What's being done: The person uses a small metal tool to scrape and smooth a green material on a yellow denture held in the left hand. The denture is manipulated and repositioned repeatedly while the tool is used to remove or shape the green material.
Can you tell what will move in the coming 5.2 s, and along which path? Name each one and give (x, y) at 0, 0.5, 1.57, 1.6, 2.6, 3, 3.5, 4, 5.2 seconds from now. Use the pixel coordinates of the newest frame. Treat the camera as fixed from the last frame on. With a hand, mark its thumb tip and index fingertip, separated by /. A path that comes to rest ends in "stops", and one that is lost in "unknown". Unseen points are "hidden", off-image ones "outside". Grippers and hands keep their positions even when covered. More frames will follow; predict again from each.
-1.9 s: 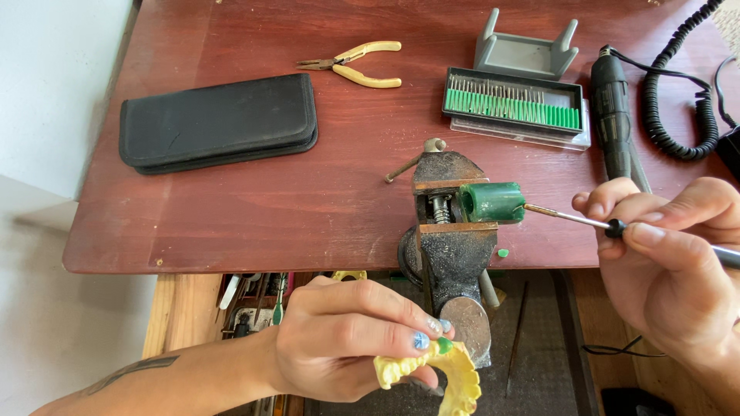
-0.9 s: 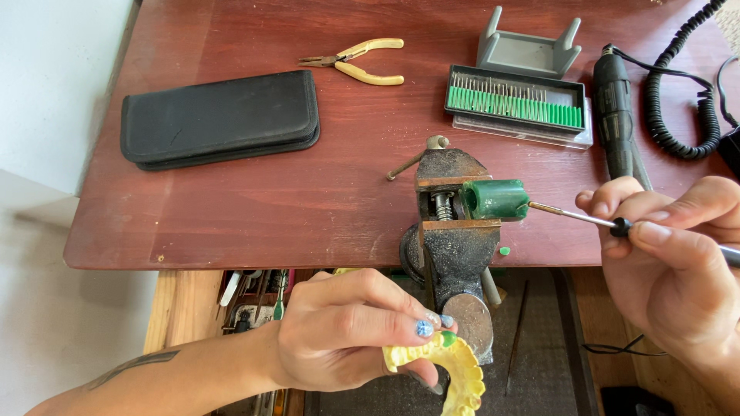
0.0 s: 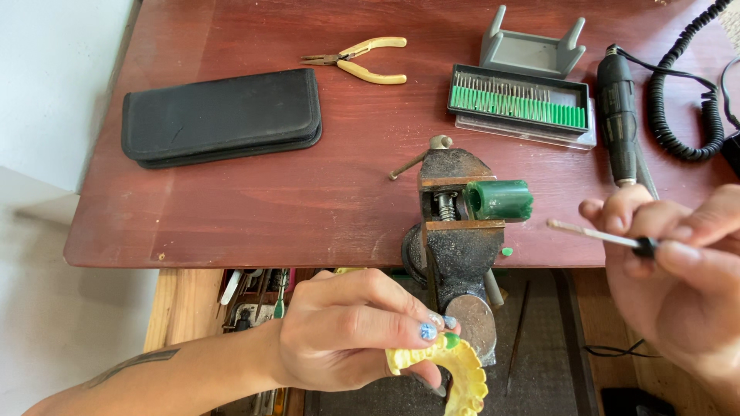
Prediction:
black-handled metal wax pen: (645, 246) (573, 322) (564, 323) (564, 323) (564, 319) (567, 320) (564, 320) (568, 321) (570, 323)
left hand: (441, 378)/(425, 336) (415, 357)/(426, 340) (412, 348)/(424, 340) (412, 347)/(423, 339) (413, 347)/(425, 339) (414, 347)/(426, 340) (412, 348)/(427, 339) (414, 348)/(426, 340) (397, 343)/(423, 339)
right hand: (662, 251)/(681, 241) (589, 329)/(593, 321) (579, 324)/(585, 316) (579, 324)/(586, 316) (580, 318)/(586, 311) (586, 324)/(589, 313) (582, 322)/(588, 311) (586, 324)/(586, 312) (589, 325)/(592, 316)

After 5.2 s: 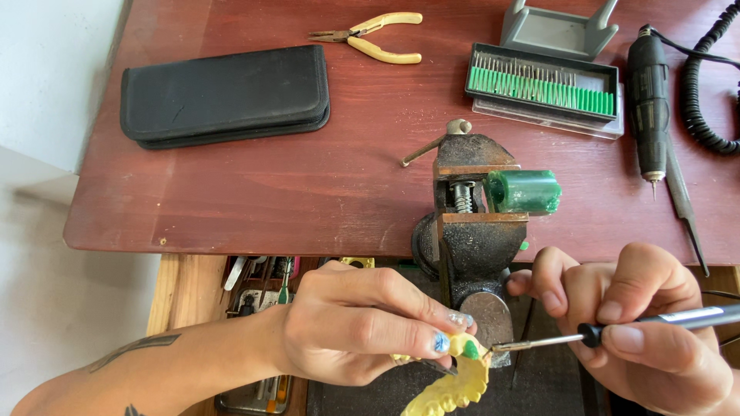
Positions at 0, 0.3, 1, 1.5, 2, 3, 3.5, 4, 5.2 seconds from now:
yellow denture model with green wax: (469, 376) (468, 375) (470, 374) (469, 375) (468, 377) (429, 349) (427, 337) (445, 339) (467, 345)
black-handled metal wax pen: (598, 333) (592, 337) (590, 335) (592, 334) (601, 330) (661, 217) stops
left hand: (411, 351)/(438, 347) (424, 352)/(441, 347) (424, 354)/(441, 345) (422, 356)/(441, 345) (418, 357)/(441, 350) (412, 326)/(413, 256) (407, 312)/(428, 265) (373, 415)/(443, 254) outside/(449, 259)
right hand: (620, 337)/(622, 327) (617, 341)/(614, 328) (614, 337)/(613, 327) (617, 341)/(615, 327) (623, 338)/(623, 325) (687, 227)/(705, 216) (682, 228)/(700, 216) (683, 226)/(702, 218) (687, 232)/(705, 221)

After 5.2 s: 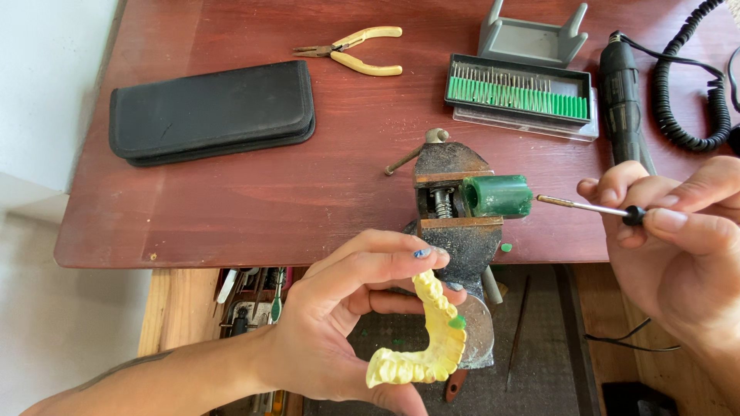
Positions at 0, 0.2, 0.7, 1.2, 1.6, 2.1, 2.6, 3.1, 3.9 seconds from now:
black-handled metal wax pen: (634, 215) (631, 215) (632, 216) (651, 253) (582, 330) (575, 330) stops
left hand: outside/(427, 262) (402, 415)/(428, 264) (408, 414)/(425, 265) outside/(424, 265) outside/(419, 273) stops
right hand: (658, 227)/(672, 216) (658, 223)/(677, 214) (657, 226)/(672, 215) (682, 256)/(691, 240) (610, 340)/(610, 320) (597, 334)/(600, 323) (594, 341)/(596, 330) stops

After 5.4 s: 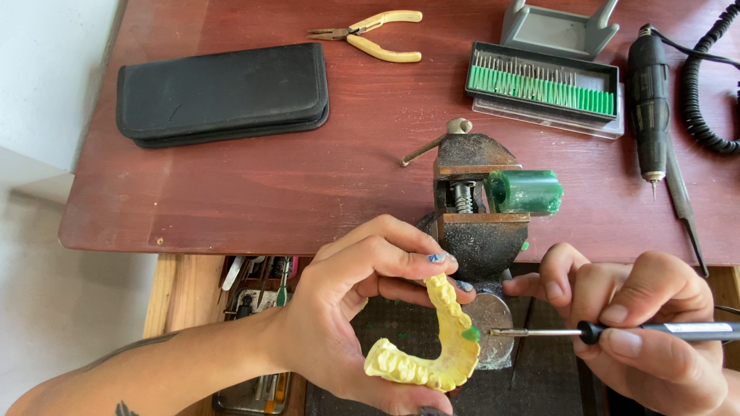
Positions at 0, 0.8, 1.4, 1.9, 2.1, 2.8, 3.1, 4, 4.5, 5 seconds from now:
yellow denture model with green wax: (459, 354) (457, 353) (458, 353) (457, 363) (461, 368) (470, 370) (467, 355) (446, 338) (468, 349) (474, 348)
black-handled metal wax pen: (598, 333) (598, 331) (598, 330) (687, 287) (708, 249) (679, 223) (670, 220) stops
left hand: outside/(444, 270) outside/(442, 270) outside/(442, 270) outside/(448, 282) (460, 413)/(458, 309) (432, 414)/(465, 312) (463, 412)/(471, 376) (437, 412)/(459, 389) (434, 407)/(446, 274) outside/(441, 244)
right hand: (621, 342)/(624, 331) (621, 339)/(621, 328) (620, 338)/(623, 327) (714, 299)/(714, 285) outside/(702, 274) (713, 237)/(726, 221) (703, 235)/(717, 219) stops

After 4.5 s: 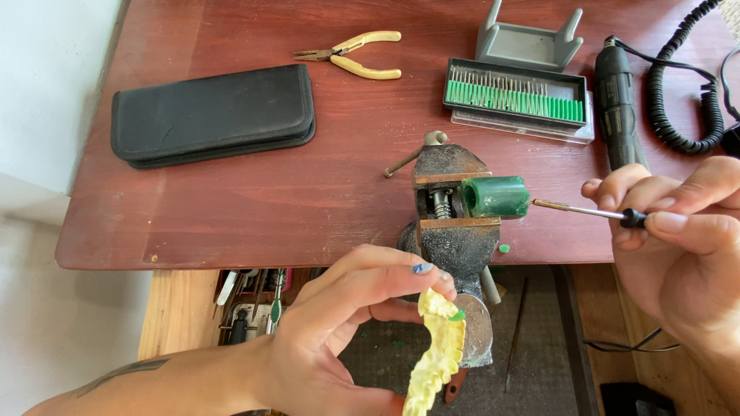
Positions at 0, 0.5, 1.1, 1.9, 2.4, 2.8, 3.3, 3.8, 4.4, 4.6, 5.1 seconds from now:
black-handled metal wax pen: (632, 217) (636, 218) (633, 217) (633, 217) (634, 218) (634, 217) (637, 218) (633, 218) (634, 220) (661, 237) (601, 338)
left hand: (414, 403)/(423, 277) outside/(417, 249) outside/(419, 261) outside/(419, 263) stops
right hand: (665, 226)/(677, 216) (666, 227)/(678, 218) (665, 226)/(677, 216) (665, 226)/(674, 216) (664, 228)/(678, 215) (664, 228)/(675, 216) (666, 227)/(677, 215) (666, 229)/(677, 216) (665, 229)/(676, 217) (687, 243)/(690, 233) (632, 348)/(631, 330)

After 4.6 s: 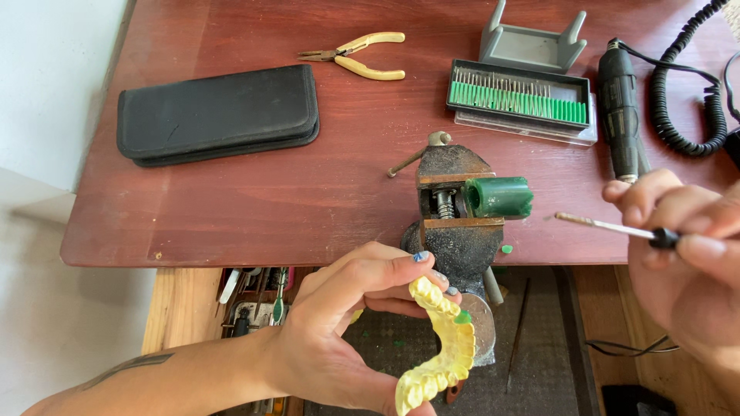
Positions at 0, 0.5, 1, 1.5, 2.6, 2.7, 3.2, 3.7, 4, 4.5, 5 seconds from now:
black-handled metal wax pen: (663, 238) (603, 337) (582, 322) (576, 316) (571, 315) (570, 315) (575, 312) stops
left hand: outside/(422, 261) outside/(417, 263) outside/(414, 264) (434, 406)/(415, 267) (435, 405)/(416, 266) (435, 405)/(416, 266) (430, 408)/(416, 266) (429, 414)/(413, 263) (430, 413)/(414, 265) outside/(413, 263) outside/(415, 267)
right hand: (689, 244)/(691, 234) (633, 347)/(632, 329) (610, 331)/(607, 321) (602, 324)/(599, 309) (592, 325)/(596, 311) (593, 324)/(596, 309) (596, 319)/(596, 305) stops

